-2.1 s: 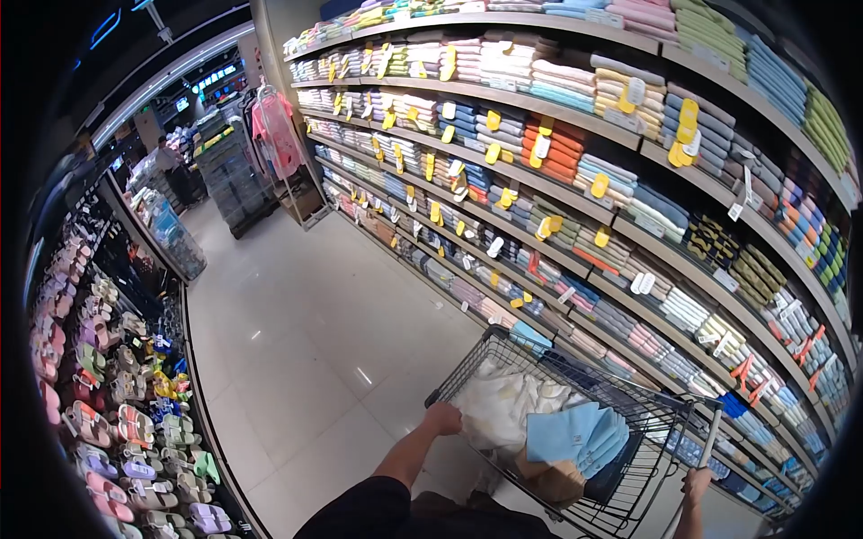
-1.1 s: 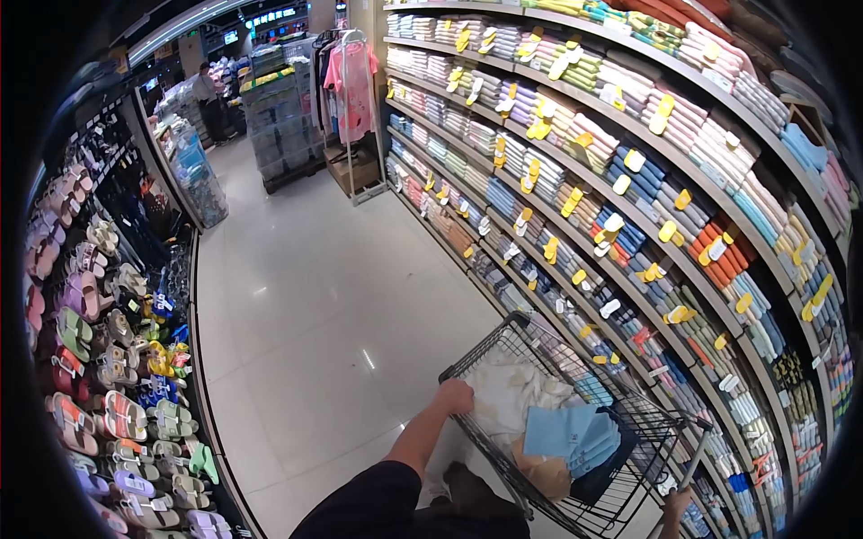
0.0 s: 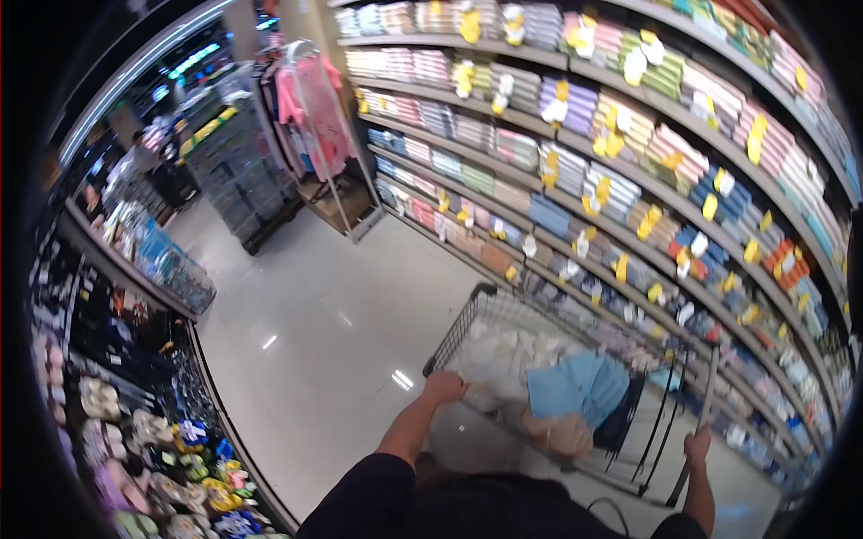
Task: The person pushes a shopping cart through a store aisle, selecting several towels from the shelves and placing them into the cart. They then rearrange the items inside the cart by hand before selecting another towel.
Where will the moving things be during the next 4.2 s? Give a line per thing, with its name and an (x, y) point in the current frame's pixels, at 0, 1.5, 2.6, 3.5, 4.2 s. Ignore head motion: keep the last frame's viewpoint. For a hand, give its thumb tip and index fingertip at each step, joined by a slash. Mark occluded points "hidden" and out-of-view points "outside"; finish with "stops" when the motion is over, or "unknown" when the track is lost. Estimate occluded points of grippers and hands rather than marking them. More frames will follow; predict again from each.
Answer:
wire shopping cart: (564, 391) (482, 306) (439, 277) stops
bundle of white and cream towels: (499, 361) (499, 361) (412, 245) (406, 233) (449, 228)
left hand: (467, 385)/(454, 388) (389, 266)/(385, 270) (397, 228)/(395, 237) (401, 212)/(407, 224) (431, 195)/(438, 210)
right hand: (692, 434)/(708, 417) (602, 355)/(612, 360) (423, 233)/(450, 234) (419, 219)/(426, 231) (475, 241)/(475, 246)

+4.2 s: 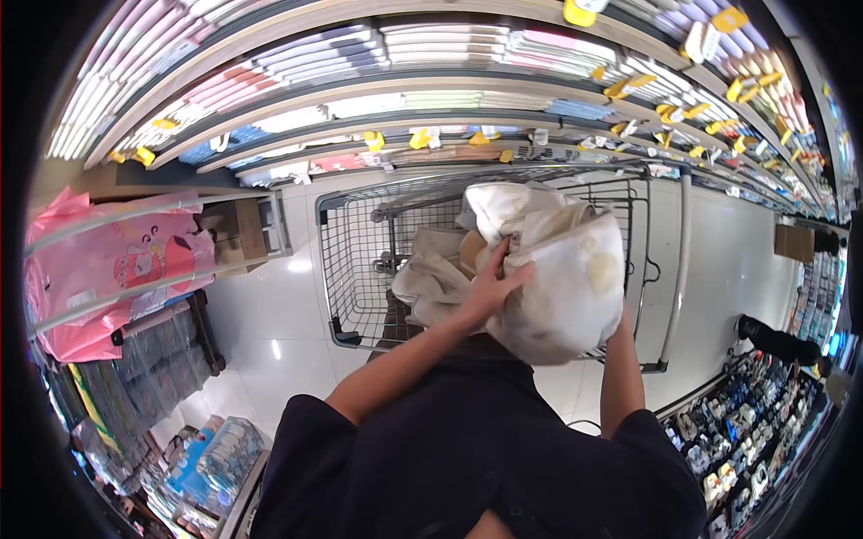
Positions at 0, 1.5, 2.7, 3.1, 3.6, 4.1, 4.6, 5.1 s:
wire shopping cart: (492, 263) (485, 242) (428, 239) (417, 247) stops
bundle of white and cream towels: (553, 272) (495, 253) (410, 269) stops
left hand: (525, 271)/(505, 247) (359, 314)/(354, 316) (294, 314)/(294, 313) (288, 312)/(291, 312) (291, 318)/(293, 317) (292, 316)/(294, 314) (292, 315)/(296, 311) (287, 319)/(290, 316)
right hand: (595, 266)/(583, 258) (485, 334)/(493, 314) (409, 327)/(419, 317) (431, 329)/(442, 330) (459, 333)/(466, 334) stops

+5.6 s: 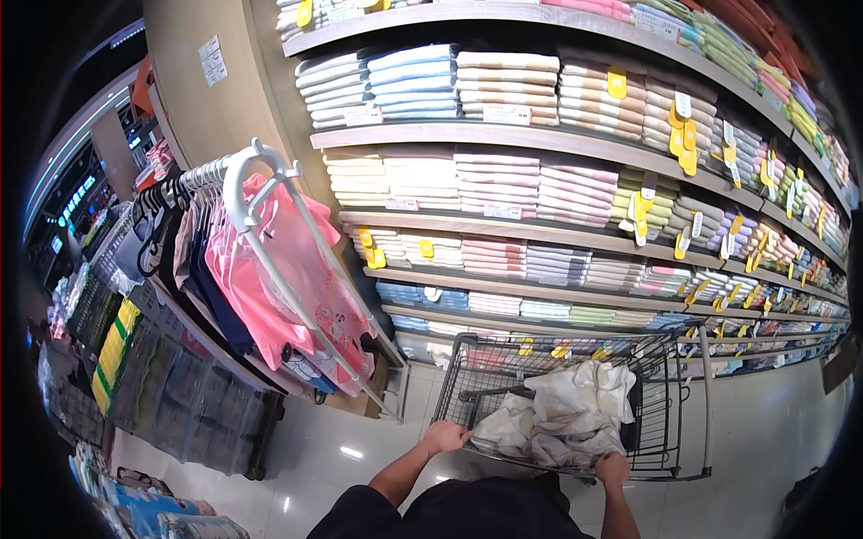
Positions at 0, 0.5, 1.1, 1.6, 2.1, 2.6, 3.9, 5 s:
wire shopping cart: (566, 402) (570, 397) (578, 391) (581, 390) (581, 390) (573, 394) (563, 436) (598, 456)
left hand: (470, 434)/(461, 439) (476, 428)/(465, 435) (477, 420)/(467, 424) (479, 416)/(472, 419) (475, 414)/(470, 417) (472, 421)/(470, 423) (467, 459)/(461, 462) (509, 505)/(502, 497)
right hand: (603, 458)/(607, 460) (603, 454)/(606, 458) (604, 448)/(608, 452) (608, 445)/(611, 449) (603, 446)/(610, 448) (608, 445)/(610, 448) (600, 491)/(602, 495) (632, 493)/(633, 496)

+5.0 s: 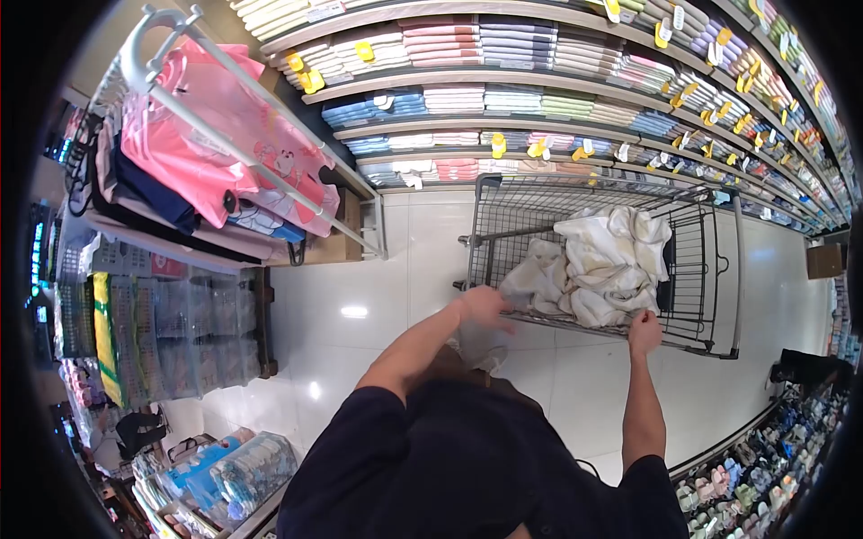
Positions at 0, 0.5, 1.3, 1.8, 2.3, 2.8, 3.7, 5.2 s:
wire shopping cart: (600, 261) (581, 247) (557, 237) (574, 228) (577, 233) (596, 239) (604, 275) (685, 285)
left hand: (513, 322)/(503, 314) (512, 309)/(509, 306) (536, 285)/(542, 282) (554, 276)/(557, 274) (532, 281)/(536, 278) (487, 291)/(494, 281) (457, 297)/(463, 288) (571, 298)/(570, 296)
right hand: (644, 308)/(644, 312) (659, 309)/(652, 312) (673, 315)/(669, 312) (691, 308)/(693, 303) (692, 315)/(692, 306) (628, 319)/(623, 322) (610, 337)/(608, 339) (707, 338)/(704, 340)

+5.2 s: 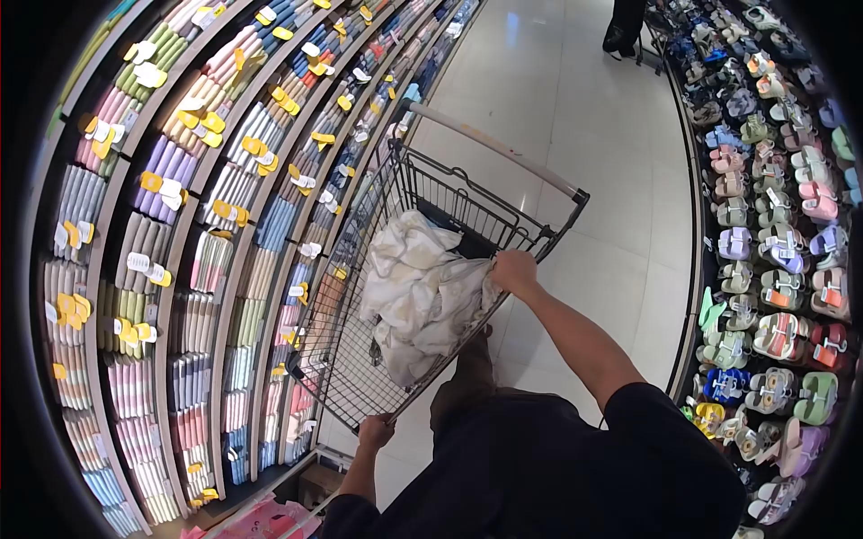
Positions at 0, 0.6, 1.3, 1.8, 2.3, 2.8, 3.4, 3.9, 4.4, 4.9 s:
wire shopping cart: (425, 283) (439, 201) (462, 129) (469, 101) (466, 71) (467, 71) (471, 88) (471, 77) (470, 68) (470, 61)
left hand: (393, 422)/(395, 416) (418, 345)/(419, 340) (442, 259)/(441, 259) (455, 185)/(456, 171) (377, 95)/(371, 97) (374, 133)/(353, 126) (365, 134)/(353, 138) (378, 111)/(366, 113) stops
right hand: (499, 269)/(504, 268) (516, 179)/(521, 179) (524, 111)/(528, 113) (510, 34)/(509, 28) (511, 37)/(510, 35) (515, 32)/(511, 29) (525, 33)/(520, 30) (522, 31)/(517, 29) stops

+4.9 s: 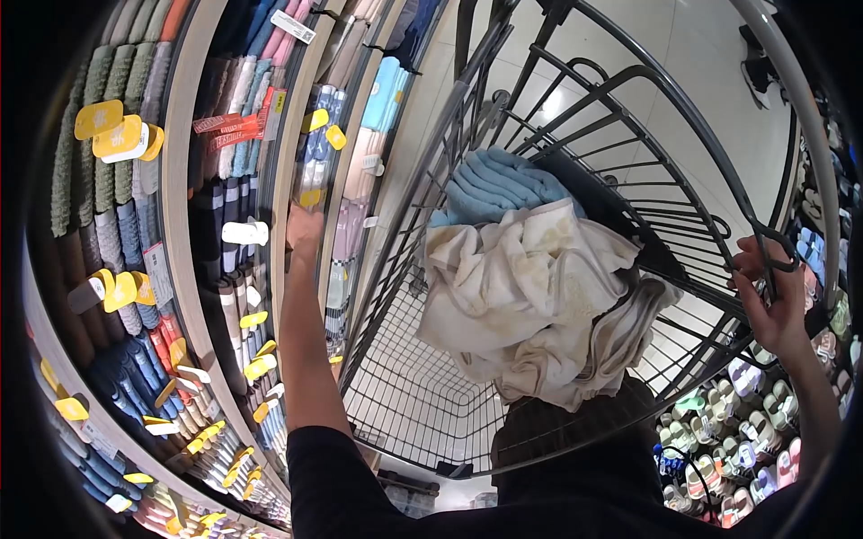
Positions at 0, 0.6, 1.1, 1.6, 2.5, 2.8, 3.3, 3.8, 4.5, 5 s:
wire shopping cart: (546, 276) (544, 276) (546, 268) (544, 290) (549, 345) (583, 338) (614, 331) (627, 279) (680, 123) (717, 32)
left hand: (318, 206)/(292, 196) (319, 207)/(290, 183) (331, 153)/(312, 118) (361, 184)/(339, 145) (417, 436)/(397, 436) (511, 391)/(483, 382) (562, 363)/(540, 357) (463, 377)/(455, 377) (446, 340)/(448, 330) (484, 244)/(495, 253)
right hand: (745, 282)/(747, 237) (748, 278)/(748, 240) (749, 275)/(752, 239) (748, 277)/(749, 250) (746, 280)/(738, 256) (743, 267)/(737, 228) (770, 241)/(764, 211) (783, 190)/(782, 186) (804, 82)/(807, 103) unknown

